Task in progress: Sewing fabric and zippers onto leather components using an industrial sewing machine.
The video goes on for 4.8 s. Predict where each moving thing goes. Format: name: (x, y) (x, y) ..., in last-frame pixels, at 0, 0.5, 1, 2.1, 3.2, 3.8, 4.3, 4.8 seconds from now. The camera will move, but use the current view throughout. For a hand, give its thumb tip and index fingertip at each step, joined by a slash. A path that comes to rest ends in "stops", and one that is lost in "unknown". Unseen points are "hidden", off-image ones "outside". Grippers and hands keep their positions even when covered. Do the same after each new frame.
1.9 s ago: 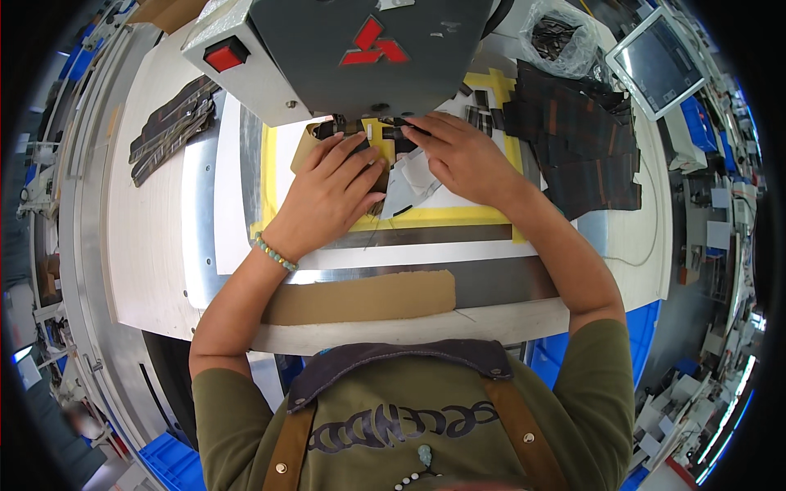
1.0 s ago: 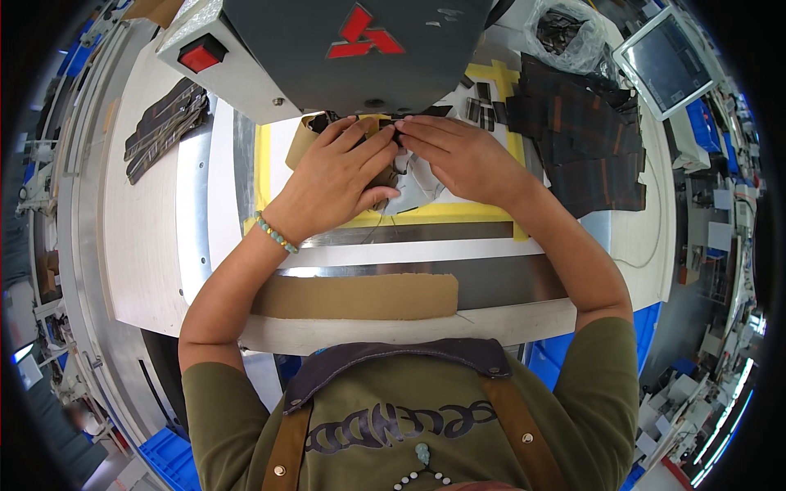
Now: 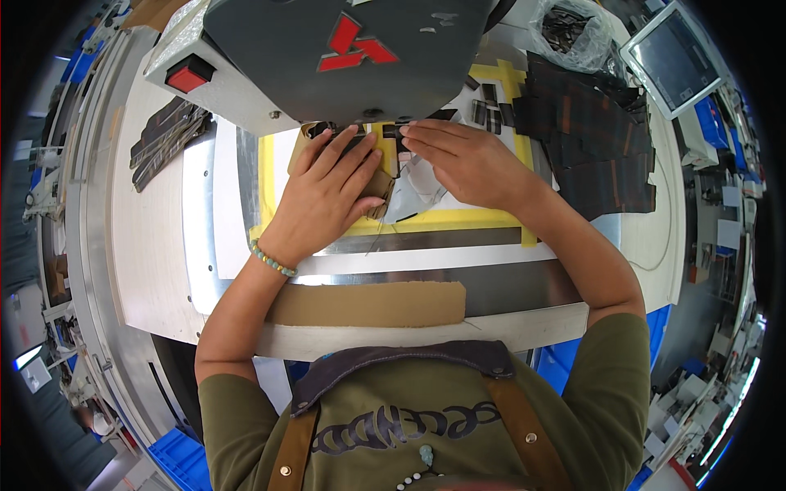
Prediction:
tan, white and dark plaid fabric loop: (383, 179) (384, 175) (383, 162) (380, 161) (368, 162) stops
left hand: (377, 202)/(378, 153) (378, 200)/(378, 151) (383, 209)/(384, 165) (416, 208)/(412, 166) (442, 216)/(420, 161) (410, 229)/(413, 196) unknown
right hand: (437, 160)/(413, 143) (437, 157)/(414, 139) (439, 140)/(416, 123) (531, 78)/(514, 40) (419, 136)/(409, 124) (430, 135)/(411, 123) stops

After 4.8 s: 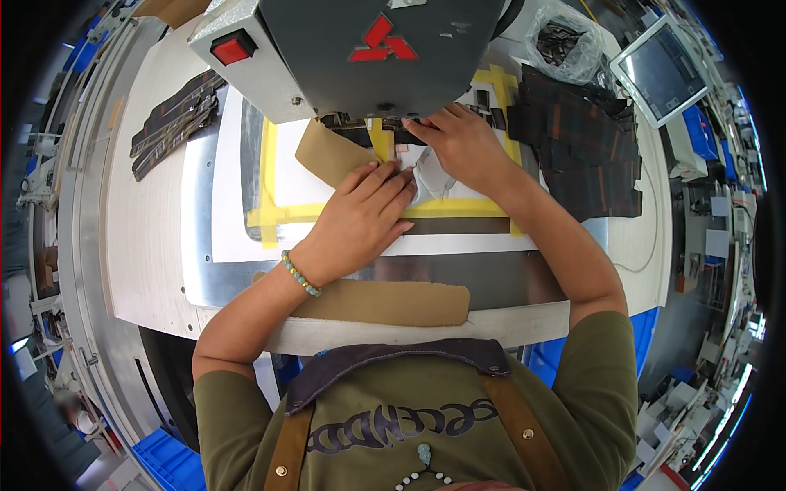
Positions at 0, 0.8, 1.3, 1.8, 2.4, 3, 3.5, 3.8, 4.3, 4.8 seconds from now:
tan, white and dark plaid fabric loop: (375, 158) (372, 158) (370, 160) (371, 160) (372, 160) (374, 157) (373, 157) (374, 159) (389, 175) (383, 168)

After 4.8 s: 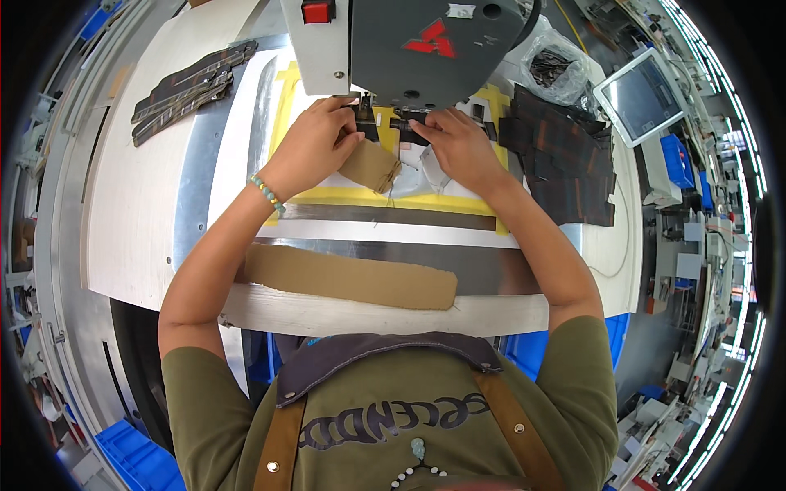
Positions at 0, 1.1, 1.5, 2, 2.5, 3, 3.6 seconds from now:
tan, white and dark plaid fabric loop: (386, 160) (368, 214) (373, 255) (428, 272) (389, 263) (410, 263) (409, 260)
green thread snips: hidden hidden (528, 208) (480, 186) (429, 165) (493, 165) (499, 173)
left hand: (359, 135)/(347, 136) (348, 178)/(348, 175) (390, 195)/(395, 195) (434, 194)/(437, 197) (406, 180)/(411, 187) (412, 225)/(418, 192) (408, 213)/(408, 191)
right hand: (431, 139)/(416, 128) (424, 181)/(413, 174) (438, 239)/(429, 225) (520, 162)/(506, 140) (418, 175)/(413, 162) (468, 167)/(467, 151) (430, 195)/(412, 186)

